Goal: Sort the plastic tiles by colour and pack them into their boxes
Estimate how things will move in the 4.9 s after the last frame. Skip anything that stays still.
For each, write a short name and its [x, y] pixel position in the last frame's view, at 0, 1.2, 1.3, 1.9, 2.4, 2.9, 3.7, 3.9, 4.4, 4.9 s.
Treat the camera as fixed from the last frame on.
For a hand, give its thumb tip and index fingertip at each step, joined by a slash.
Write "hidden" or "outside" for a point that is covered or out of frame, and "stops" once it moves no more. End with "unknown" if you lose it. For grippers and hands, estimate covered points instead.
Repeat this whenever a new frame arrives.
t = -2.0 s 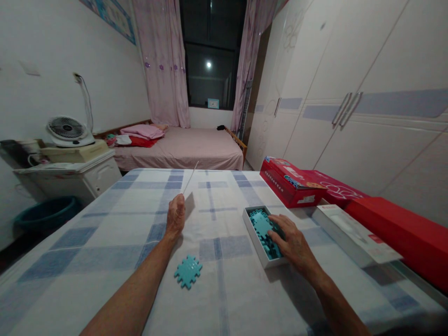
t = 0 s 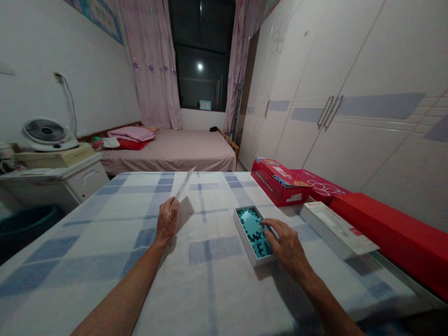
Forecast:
white cardboard box: [254, 238] [254, 238] [254, 238] [254, 239] [288, 238] [303, 239] [304, 235] [314, 239] stops
white lid with red and blue print: [183, 194] [241, 205] [244, 212] [258, 231] [292, 230] [307, 229] [309, 228] [317, 232] stops
left hand: [175, 201]/[177, 200] [230, 218]/[226, 206] [237, 223]/[230, 211] [250, 242]/[233, 230] [297, 234]/[295, 227] [272, 232]/[267, 228] [246, 227]/[248, 222] [246, 223]/[248, 220] [229, 225]/[230, 225] [228, 226]/[231, 225]
right hand: [264, 229]/[259, 224] [258, 230]/[255, 222] [267, 223]/[264, 214] [265, 228]/[262, 213] [296, 229]/[294, 214] [291, 230]/[298, 215] [302, 233]/[300, 216] [284, 220]/[281, 208] [229, 223]/[225, 226] [231, 222]/[226, 226]

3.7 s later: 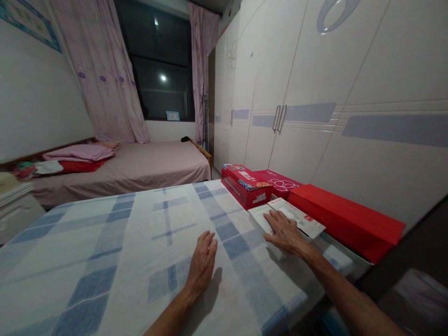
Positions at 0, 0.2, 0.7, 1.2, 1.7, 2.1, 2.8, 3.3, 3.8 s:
left hand: [213, 240]/[217, 234] [212, 236]/[216, 232] [195, 243]/[199, 242] stops
right hand: [267, 233]/[265, 216] [247, 225]/[245, 213] [197, 240]/[194, 244] [199, 238]/[194, 243] [328, 236]/[328, 230] [320, 237]/[316, 233] [316, 233]/[313, 229] [202, 234]/[196, 238] [202, 237]/[195, 238]

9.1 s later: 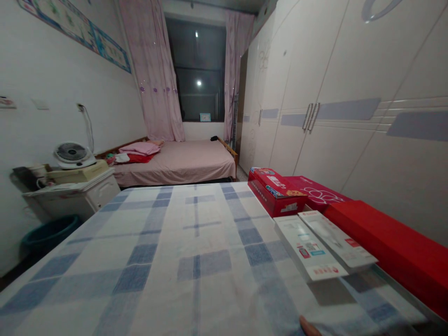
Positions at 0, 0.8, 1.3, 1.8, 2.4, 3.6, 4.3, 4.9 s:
white cardboard box: [305, 255] [305, 255] [305, 255] [267, 257] [192, 239] [96, 247] [44, 248] [131, 240]
white lid with red and blue print: [308, 245] [308, 245] [308, 245] [270, 248] [195, 225] [210, 223] [212, 223] [204, 218]
pile of teal tiles: hidden hidden hidden hidden hidden [119, 258] [109, 261] [109, 261]

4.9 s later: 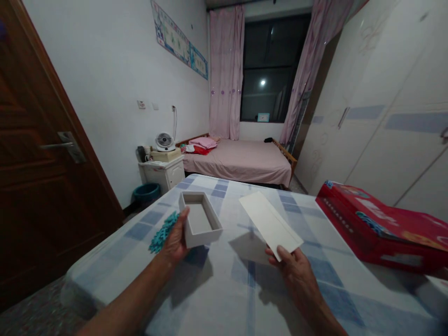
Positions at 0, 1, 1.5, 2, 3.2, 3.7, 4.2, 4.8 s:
white cardboard box: [200, 220] [211, 192] [211, 193] [205, 186] stops
white lid with red and blue print: [270, 225] [212, 184] [212, 185] [207, 180] stops
white cardboard box: outside outside outside outside [306, 274] [224, 244] [181, 225] [188, 221]
white lid with red label: outside outside outside outside [316, 256] [252, 227] [260, 248] [258, 244]
pile of yellow tiles: hidden hidden hidden hidden hidden [229, 243] [190, 226] [205, 242]
left hand: [191, 209]/[197, 207] [211, 176]/[211, 177] [220, 199]/[217, 188] [229, 207]/[232, 193] [262, 268]/[266, 255] [214, 223]/[233, 229] [181, 209]/[192, 215] [195, 208]/[186, 204]
right hand: [277, 243]/[276, 236] [262, 256]/[265, 244] unknown

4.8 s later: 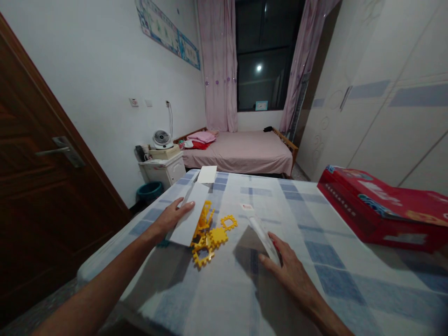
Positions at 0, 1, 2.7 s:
white cardboard box: [189, 216] [234, 242] [226, 185]
white lid with red label: [259, 233] [259, 228] [226, 174]
pile of yellow tiles: [207, 235] [196, 228] [196, 228]
left hand: [194, 203]/[186, 200] [224, 219]/[236, 224] [254, 252]/[261, 241]
right hand: [263, 254]/[268, 234] [272, 242]/[258, 235] [234, 178]/[236, 178]

